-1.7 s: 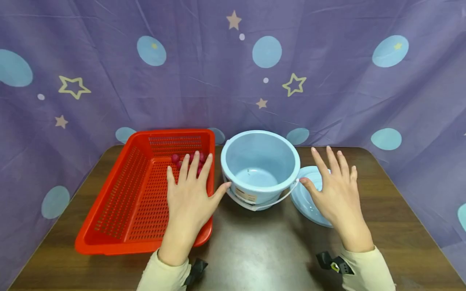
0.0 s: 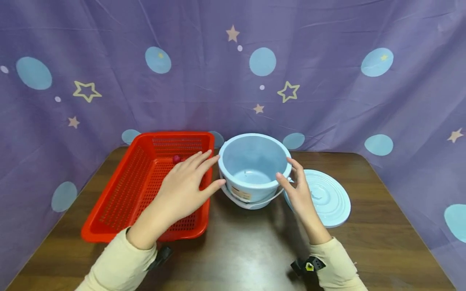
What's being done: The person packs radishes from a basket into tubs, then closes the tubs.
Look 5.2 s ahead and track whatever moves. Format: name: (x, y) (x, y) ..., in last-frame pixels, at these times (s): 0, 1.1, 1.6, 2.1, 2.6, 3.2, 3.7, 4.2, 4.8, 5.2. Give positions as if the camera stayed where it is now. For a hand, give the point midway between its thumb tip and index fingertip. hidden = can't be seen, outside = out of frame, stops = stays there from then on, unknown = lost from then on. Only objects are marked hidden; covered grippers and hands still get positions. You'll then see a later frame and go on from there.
red radish: (181, 164) (181, 164) (181, 164) (180, 164) (181, 160) (176, 144) (186, 139) (196, 134) (217, 133) (232, 139)
left hand: (216, 170) (185, 151) (180, 158) (177, 166) (177, 161) (174, 144) (184, 139) (195, 135) (215, 132) (229, 139)

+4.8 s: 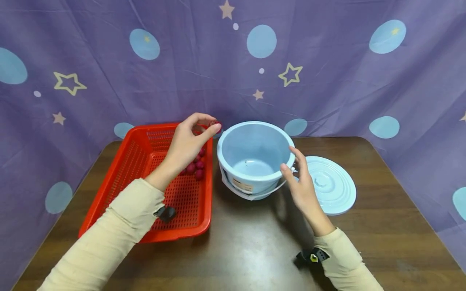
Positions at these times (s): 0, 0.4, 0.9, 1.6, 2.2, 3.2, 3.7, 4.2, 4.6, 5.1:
red radish: (214, 126) (231, 132) (237, 148) (227, 146) (261, 175) hidden hidden hidden hidden hidden
left hand: (212, 124) (228, 131) (235, 151) (226, 148) (213, 140) (181, 139) (173, 144) (170, 150) stops

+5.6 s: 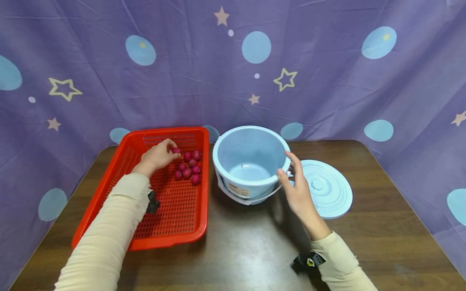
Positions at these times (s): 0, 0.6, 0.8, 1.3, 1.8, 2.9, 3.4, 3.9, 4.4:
red radish: (176, 151) (183, 140) (188, 140) (203, 139) (216, 146) (233, 171) stops
left hand: (173, 151) (179, 142) (183, 142) (198, 140) (212, 148) (196, 152) (183, 160) (178, 168) (175, 174)

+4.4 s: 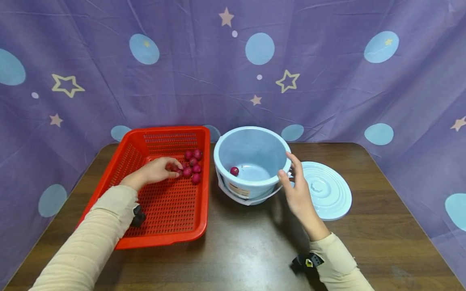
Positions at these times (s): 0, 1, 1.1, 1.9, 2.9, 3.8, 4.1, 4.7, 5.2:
red radish: (179, 173) (178, 170) (179, 167) (194, 152) (221, 156) (243, 170) stops
left hand: (176, 172) (175, 171) (175, 167) (190, 154) (217, 158) (215, 158) (204, 157) (196, 165) (193, 173)

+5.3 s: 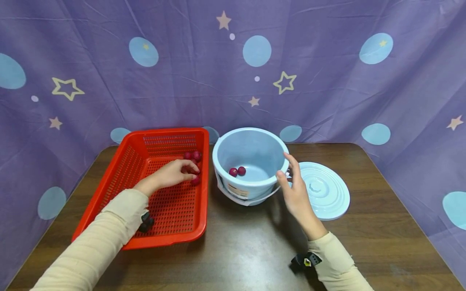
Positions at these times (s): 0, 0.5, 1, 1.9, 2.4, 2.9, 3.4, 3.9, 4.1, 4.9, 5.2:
red radish: (195, 180) (195, 180) (195, 180) (193, 171) (193, 166) (202, 157) (214, 157) (222, 160) (223, 160) hidden hidden
left hand: (192, 175) (191, 179) (190, 181) (188, 172) (188, 167) (197, 157) (210, 157) (216, 161) (218, 161) (197, 156) (191, 160)

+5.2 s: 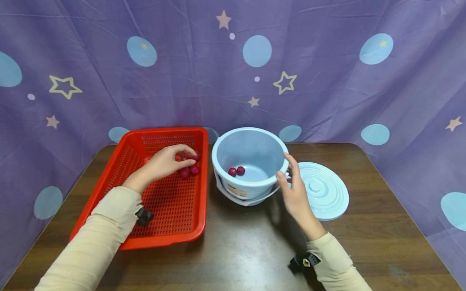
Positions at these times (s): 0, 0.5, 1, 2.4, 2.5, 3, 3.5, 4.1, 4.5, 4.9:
red radish: (185, 172) (185, 172) (186, 174) (185, 167) (185, 165) (190, 158) (201, 152) (220, 159) (224, 163) hidden
left hand: (190, 160) (185, 167) (182, 172) (183, 168) (183, 167) (187, 158) (197, 152) (215, 159) (220, 163) (220, 163)

